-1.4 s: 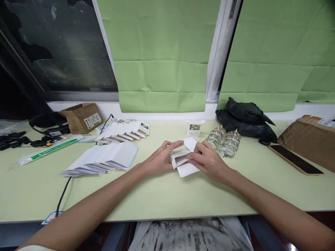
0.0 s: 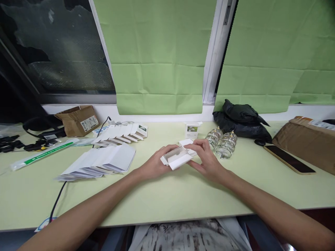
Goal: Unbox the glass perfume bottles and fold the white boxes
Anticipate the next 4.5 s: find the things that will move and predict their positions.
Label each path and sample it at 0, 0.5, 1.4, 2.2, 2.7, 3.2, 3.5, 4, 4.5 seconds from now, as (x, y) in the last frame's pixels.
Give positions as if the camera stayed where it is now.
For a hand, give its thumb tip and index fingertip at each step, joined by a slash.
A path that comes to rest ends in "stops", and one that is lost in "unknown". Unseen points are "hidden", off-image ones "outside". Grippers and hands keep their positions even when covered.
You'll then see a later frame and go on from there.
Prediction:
white perfume box with green picture: (176, 158) (170, 151) (165, 130) stops
white perfume box with green picture: (192, 130) (192, 130) (192, 130) (192, 130) (188, 130) (176, 135) (165, 138) (174, 149) (179, 154)
white folded cardboard insert: (186, 144) (186, 144) (186, 151) (183, 149) (184, 148) (184, 152) (187, 145) (193, 140) (189, 148)
left hand: (178, 167)/(180, 148) (169, 155)/(167, 147) (166, 133)/(161, 128) (194, 134)/(181, 122) (189, 130)/(185, 127) unknown
right hand: (189, 161)/(185, 148) (190, 155)/(189, 140) (192, 152)/(189, 147) (192, 157)/(191, 147) (191, 154)/(191, 150) (189, 154)/(193, 149) (191, 150)/(198, 137) (196, 149)/(207, 128) (193, 155)/(195, 146)

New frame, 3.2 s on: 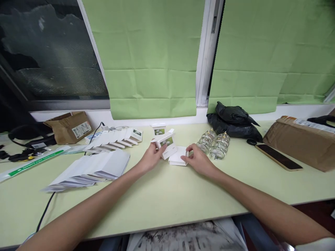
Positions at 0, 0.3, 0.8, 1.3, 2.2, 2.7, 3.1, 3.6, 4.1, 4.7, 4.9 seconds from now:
white perfume box with green picture: (168, 138) (158, 142) (166, 153) (171, 158) (173, 161) (174, 161) (174, 161) (174, 160) (174, 161) stops
white folded cardboard insert: (178, 155) (180, 148) (184, 144) (181, 151) (181, 149) (180, 148) (181, 147) (182, 147) (181, 154) (176, 156) (175, 157)
right hand: (183, 157)/(187, 152) (185, 152)/(192, 140) (188, 152)/(199, 131) (186, 158)/(187, 149) (186, 155)/(188, 145) (187, 154)/(186, 143) (187, 154)/(188, 141) (190, 148)/(188, 140) (188, 158)/(187, 145) (187, 161)/(179, 160) (187, 162)/(180, 162)

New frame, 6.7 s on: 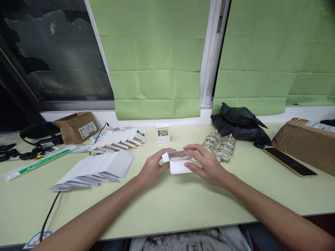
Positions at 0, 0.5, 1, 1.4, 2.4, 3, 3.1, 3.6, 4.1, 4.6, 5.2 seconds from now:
white perfume box with green picture: (180, 162) (179, 159) (181, 156) (178, 149) (185, 137) stops
round glass perfume bottle: (208, 146) (208, 146) (208, 146) (208, 146) (208, 146) (208, 146) (208, 146) (208, 146) (208, 146) (204, 151) (201, 145)
left hand: (171, 162)/(174, 151) (178, 164)/(176, 153) (175, 166)/(172, 152) (174, 151)/(172, 142) (180, 145)/(177, 136) (172, 164)/(176, 158) (172, 165)/(176, 158) (172, 165)/(176, 158) (172, 165)/(175, 159) (172, 165)/(175, 158) (172, 163)/(175, 155)
right hand: (189, 164)/(184, 156) (186, 160)/(187, 142) (187, 158)/(189, 143) (188, 158)/(193, 146) (185, 166)/(185, 165) (185, 167)/(185, 170) (185, 168)/(186, 171) (185, 169)/(186, 172) (205, 142)/(205, 137) (209, 144)/(210, 142) (206, 140)/(204, 139)

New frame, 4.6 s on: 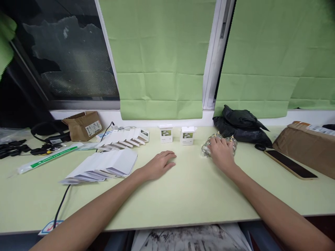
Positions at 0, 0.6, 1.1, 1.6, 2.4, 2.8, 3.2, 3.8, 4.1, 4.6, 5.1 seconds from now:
round glass perfume bottle: (207, 149) (204, 142) (182, 161) (178, 159) (177, 158) (178, 159) (179, 160) (181, 163) stops
small metal spray nozzle: hidden hidden hidden hidden hidden (190, 163) (189, 153) (187, 156) stops
left hand: (175, 163)/(178, 157) (175, 161)/(178, 154) (186, 167)/(185, 160) (181, 162)/(178, 160) (180, 162)/(178, 159) (180, 163)/(176, 161) (181, 163)/(177, 163) (181, 162)/(180, 160) stops
right hand: (210, 144)/(212, 143) (208, 140)/(206, 139) (190, 156)/(185, 156) (207, 148)/(205, 147) (200, 160)/(197, 160) (192, 164)/(190, 164) (191, 156)/(190, 153) stops

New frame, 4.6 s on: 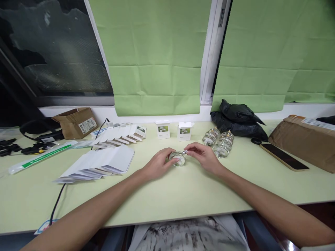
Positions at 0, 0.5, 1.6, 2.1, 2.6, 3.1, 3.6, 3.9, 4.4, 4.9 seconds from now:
small metal spray nozzle: (185, 153) (185, 153) (185, 154) (185, 154) (185, 154) (185, 154) (184, 152) (182, 150) (180, 149) (176, 147)
small shiny bottle cap: hidden hidden hidden hidden hidden hidden hidden (200, 147) (190, 154) (188, 153)
right hand: (188, 152)/(186, 150) (189, 153)/(186, 148) (189, 153)/(186, 152) (188, 155)/(187, 152) (188, 155)/(187, 153) (188, 155)/(187, 152) (191, 149)/(187, 147) (201, 142)/(198, 139) (193, 153)/(190, 152) (189, 157)/(188, 151)

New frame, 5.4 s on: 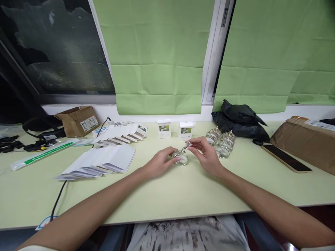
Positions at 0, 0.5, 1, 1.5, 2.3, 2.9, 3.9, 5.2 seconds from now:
round glass perfume bottle: (181, 159) (181, 159) (181, 161) (181, 161) (160, 145) stops
small shiny bottle cap: (187, 145) (185, 150) (182, 152) (181, 152) (159, 137) (158, 136) hidden (158, 137)
round glass perfume bottle: (222, 151) (222, 151) (222, 151) (222, 151) (222, 151) (218, 151) (216, 151) (184, 156)
left hand: (180, 158)/(180, 154) (180, 158)/(181, 155) (180, 160)/(179, 159) (180, 162)/(179, 159) (157, 147)/(158, 141) (159, 144)/(154, 134) (167, 146)/(166, 145) (180, 161)/(180, 155)
right hand: (191, 148)/(191, 143) (187, 152)/(186, 149) (186, 154)/(182, 151) (185, 155)/(181, 148) (202, 140)/(200, 140) (215, 136)/(217, 137) (217, 139)/(216, 138) (210, 140)/(210, 143)

